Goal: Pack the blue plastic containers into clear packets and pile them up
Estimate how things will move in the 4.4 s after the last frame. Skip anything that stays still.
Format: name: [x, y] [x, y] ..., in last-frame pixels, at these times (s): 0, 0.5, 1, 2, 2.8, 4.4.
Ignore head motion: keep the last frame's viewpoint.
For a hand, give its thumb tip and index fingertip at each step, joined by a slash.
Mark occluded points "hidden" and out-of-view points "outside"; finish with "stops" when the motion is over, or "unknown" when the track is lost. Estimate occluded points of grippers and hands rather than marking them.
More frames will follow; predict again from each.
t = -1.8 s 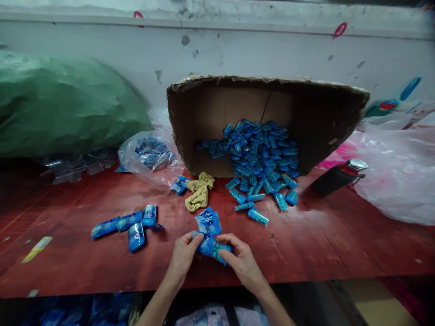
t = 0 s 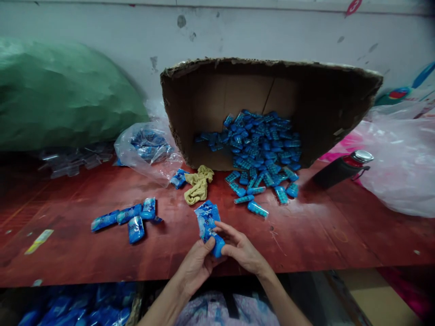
blue plastic container: [215, 244] [211, 240] [211, 243] [146, 224] stops
blue printed clear packet: [211, 240] [206, 236] [208, 240] [146, 224] stops
blue printed clear packet: [207, 215] [207, 215] [207, 215] [207, 215] [205, 217] [210, 229]
left hand: [215, 237]/[218, 234] [207, 231]/[211, 231] [210, 241]/[216, 234] [157, 235]/[152, 224] [195, 232]/[188, 222] unknown
right hand: [221, 251]/[215, 223] [217, 242]/[214, 231] [216, 252]/[213, 226] [216, 224]/[212, 215] [216, 224]/[212, 225] [214, 225]/[211, 233]

